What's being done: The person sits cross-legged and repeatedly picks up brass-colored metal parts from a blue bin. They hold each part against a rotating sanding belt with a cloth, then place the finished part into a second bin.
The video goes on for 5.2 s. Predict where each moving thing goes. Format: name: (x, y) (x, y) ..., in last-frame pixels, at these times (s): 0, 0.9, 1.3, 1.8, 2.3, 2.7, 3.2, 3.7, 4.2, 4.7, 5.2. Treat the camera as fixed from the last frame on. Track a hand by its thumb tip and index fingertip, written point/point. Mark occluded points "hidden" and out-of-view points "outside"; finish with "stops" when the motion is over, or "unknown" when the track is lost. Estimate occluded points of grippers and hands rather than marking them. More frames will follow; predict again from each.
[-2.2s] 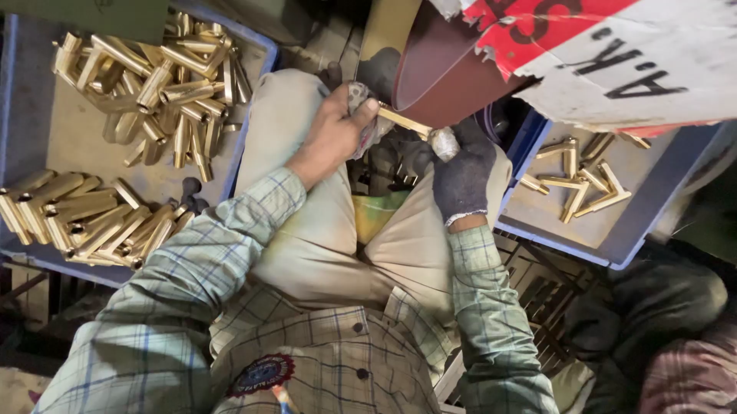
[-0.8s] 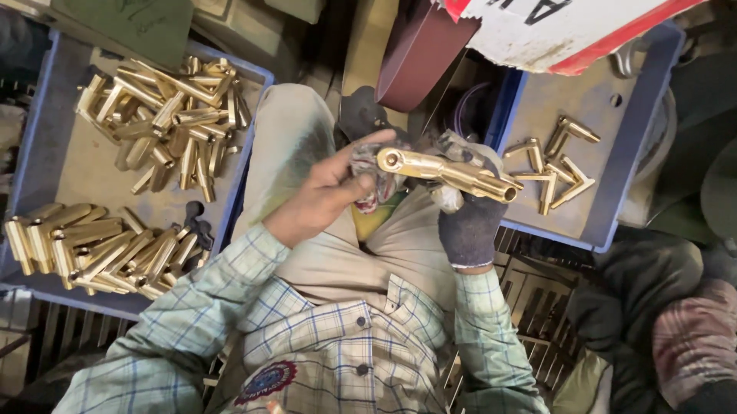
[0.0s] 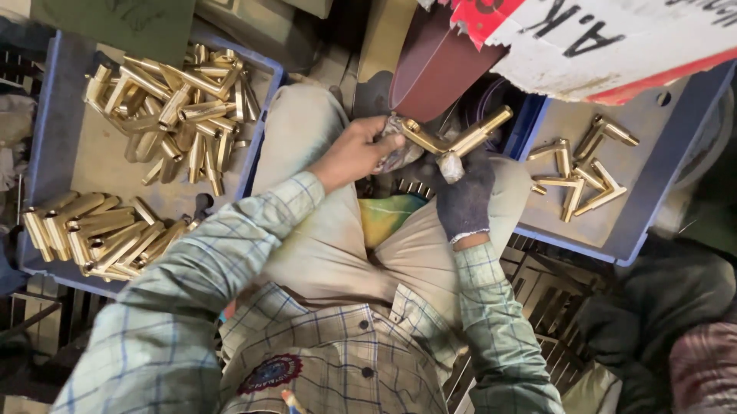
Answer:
L-shaped brass part: (447, 147) (448, 137) (433, 132) (420, 137) (425, 134) (428, 130) (431, 119) (403, 119) (440, 216) (454, 202) (434, 128)
crumpled patterned cloth: (395, 145) (396, 141) (392, 142) (381, 144) (379, 142) (385, 138) (383, 124) (371, 133) (373, 198) (389, 180) (386, 136)
left hand: (403, 140)/(408, 133) (402, 132)/(409, 125) (397, 121)/(402, 128) (389, 122)/(393, 128) (385, 120)/(388, 130) (389, 125)/(395, 122) (383, 113)/(390, 112) (374, 109)/(379, 118) (373, 205)/(397, 170) (392, 193)/(408, 159) (388, 122)/(396, 123)
right hand: (427, 165)/(446, 144) (440, 149)/(456, 128) (439, 162)/(446, 162) (415, 159)/(423, 158) (423, 151)/(430, 129) (435, 138)/(440, 123) (442, 126)/(446, 108) (418, 140)/(432, 110) (439, 239)/(473, 193) (461, 223)/(482, 188) (447, 121)/(456, 105)

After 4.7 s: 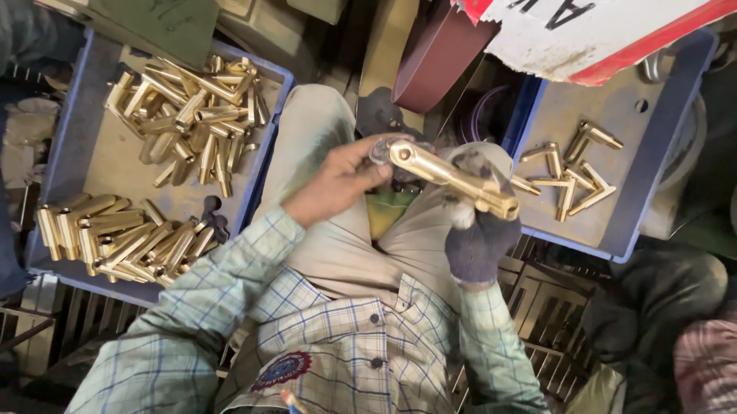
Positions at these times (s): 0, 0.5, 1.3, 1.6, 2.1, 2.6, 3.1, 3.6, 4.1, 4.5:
L-shaped brass part: (451, 178) (430, 117) (433, 176) (448, 205) (404, 172) (397, 160) (398, 155) (405, 144) (408, 127) (409, 123)
crumpled patterned cloth: (389, 161) (385, 127) (392, 161) (397, 174) (397, 146) (396, 138) (393, 138) (383, 138) stops
left hand: (392, 172)/(407, 140) (387, 113)/(394, 116) (381, 154)/(397, 133) (396, 185)/(416, 150) (405, 144)/(415, 139) (401, 127)/(409, 136) (399, 121)/(403, 132) (394, 113)/(404, 116) (390, 103)/(401, 108) (387, 108)/(396, 108)
right hand: (458, 196)/(478, 165) (443, 109)/(451, 95) (431, 186)/(453, 163) (439, 223)/(479, 194) (410, 189)/(409, 173) (384, 187)/(390, 167) (382, 174)/(390, 160) (426, 144)/(413, 137) (424, 128)/(415, 121) (395, 132)/(404, 118)

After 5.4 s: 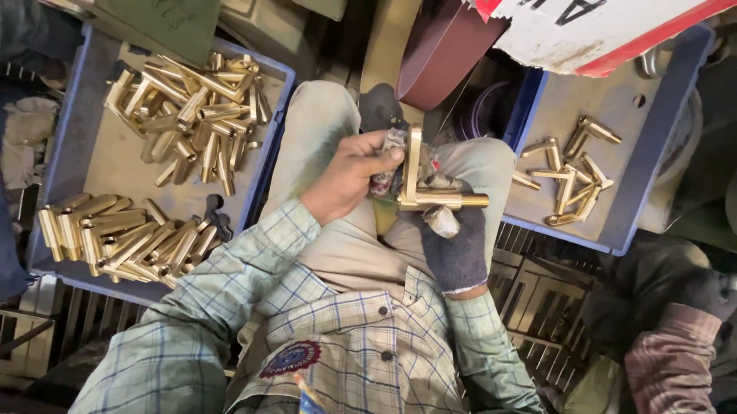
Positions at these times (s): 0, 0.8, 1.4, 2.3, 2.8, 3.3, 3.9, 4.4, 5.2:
L-shaped brass part: (417, 190) (418, 140) (413, 115) (346, 167) (227, 139) (232, 130) stops
L-shaped brass part: (525, 181) (525, 181) (525, 181) (525, 181) (525, 181) (525, 181) (525, 181) (524, 188) (432, 187)
crumpled patterned cloth: (391, 164) (392, 138) (387, 127) (329, 137) (248, 163) (313, 114) (325, 105) (322, 102) (386, 148)
left hand: (400, 151)/(414, 146) (401, 127)/(410, 125) (393, 106)/(397, 105) (341, 157)/(342, 132) (231, 152)/(237, 149) (299, 91)/(311, 90) (309, 80)/(327, 77) (306, 78)/(327, 77) (411, 163)/(409, 148)
right hand: (404, 212)/(423, 183) (450, 143)/(431, 132) (417, 116)/(417, 106) (354, 197)/(356, 176) (405, 176)/(395, 159) (481, 172)/(469, 155) (537, 179)/(539, 157) (531, 194)/(541, 184) (457, 219)/(466, 187)

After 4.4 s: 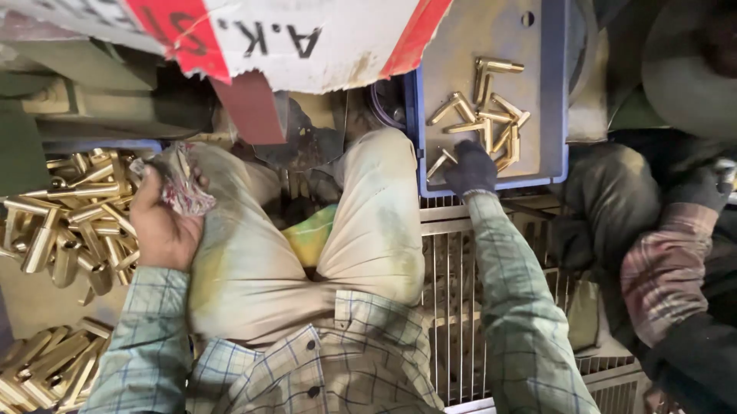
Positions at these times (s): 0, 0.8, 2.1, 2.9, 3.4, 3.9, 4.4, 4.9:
L-shaped brass part: (442, 160) (280, 247) (262, 153) (258, 149) (284, 208) (307, 187) (304, 152) (299, 151)
crumpled patterned cloth: (179, 182) (222, 225) (228, 164) (236, 160) (209, 214) (256, 201) (265, 175) (264, 175)
left hand: (146, 169)/(172, 156) (252, 230)/(246, 215) (228, 151)/(234, 149) (229, 142)/(239, 140) (221, 227)/(223, 188) (259, 205)/(266, 183) (258, 159)/(268, 155) (255, 157)/(263, 149)
right hand: (451, 163)/(457, 149) (330, 260)/(323, 226) (284, 151)/(279, 135) (279, 149)/(274, 141) (296, 211)/(306, 187) (309, 192)/(317, 177) (326, 173)/(323, 158) (306, 163)/(301, 143)

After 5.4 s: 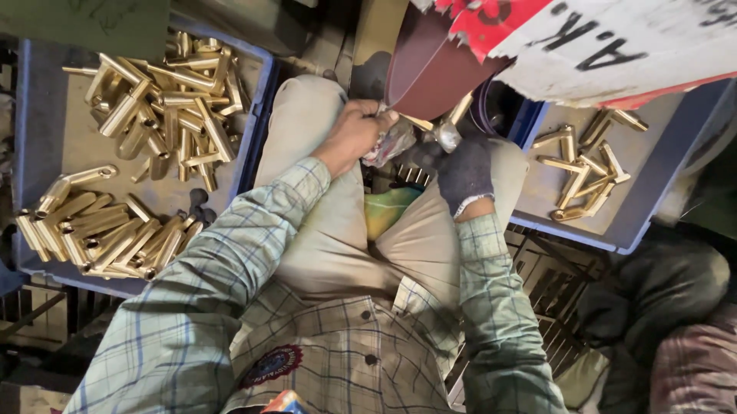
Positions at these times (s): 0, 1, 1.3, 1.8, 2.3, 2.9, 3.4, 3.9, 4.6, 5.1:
L-shaped brass part: (433, 125) (421, 129) (425, 127) (405, 121) (447, 192) (447, 188) (419, 127) (407, 120) (436, 225) (396, 172)
crumpled patterned cloth: (390, 140) (384, 138) (382, 135) (374, 133) (372, 170) (377, 166) (376, 135) (367, 135) (410, 183) (401, 144)
left hand: (397, 111)/(402, 120) (387, 118)/(391, 122) (385, 115)/(392, 118) (377, 107)/(381, 114) (376, 185)/(391, 151) (381, 179)/(394, 144) (374, 119)/(383, 121) (370, 105)/(374, 116) (393, 207)/(413, 163) (398, 144)/(410, 139)
right hand: (440, 151)/(441, 133) (424, 156)/(432, 138) (419, 149)/(427, 137) (413, 150)/(422, 132) (474, 195)/(482, 164) (461, 205)/(475, 172) (455, 118)/(456, 96) (456, 107)/(443, 86) (441, 228)/(462, 202) (415, 190)/(404, 173)

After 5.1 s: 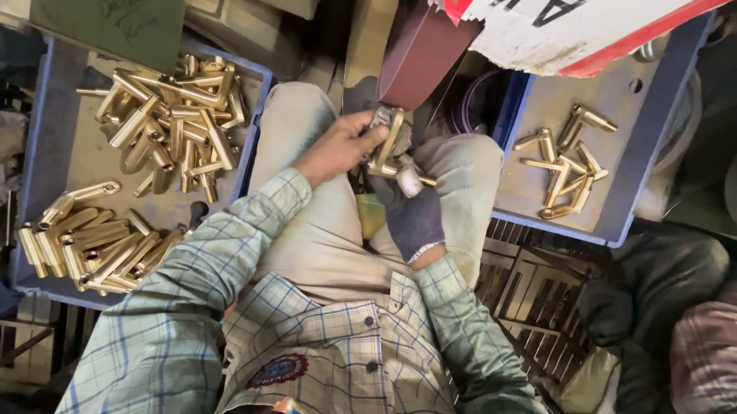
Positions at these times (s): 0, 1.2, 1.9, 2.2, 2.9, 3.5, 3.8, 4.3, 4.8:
L-shaped brass part: (386, 159) (400, 143) (402, 119) (398, 114) (390, 187) (402, 185) (409, 165) (406, 122) (402, 113)
crumpled patterned cloth: (389, 132) (378, 138) (381, 133) (381, 129) (376, 157) (382, 154) (383, 153) (383, 134) (381, 123)
left hand: (386, 132)/(398, 128) (385, 109)/(394, 119) (381, 103)/(393, 105) (380, 103)/(393, 100) (378, 148)/(391, 150) (386, 178)/(400, 152) (390, 156)/(403, 141) (388, 117)/(396, 113) (385, 101)/(396, 103)
right hand: (404, 175)/(394, 160) (427, 138)/(411, 135) (390, 130)/(405, 112) (383, 117)/(395, 109) (411, 201)/(405, 180) (442, 194)/(420, 174) (438, 175)/(424, 156) (432, 121)/(416, 114) (390, 125)/(400, 108)

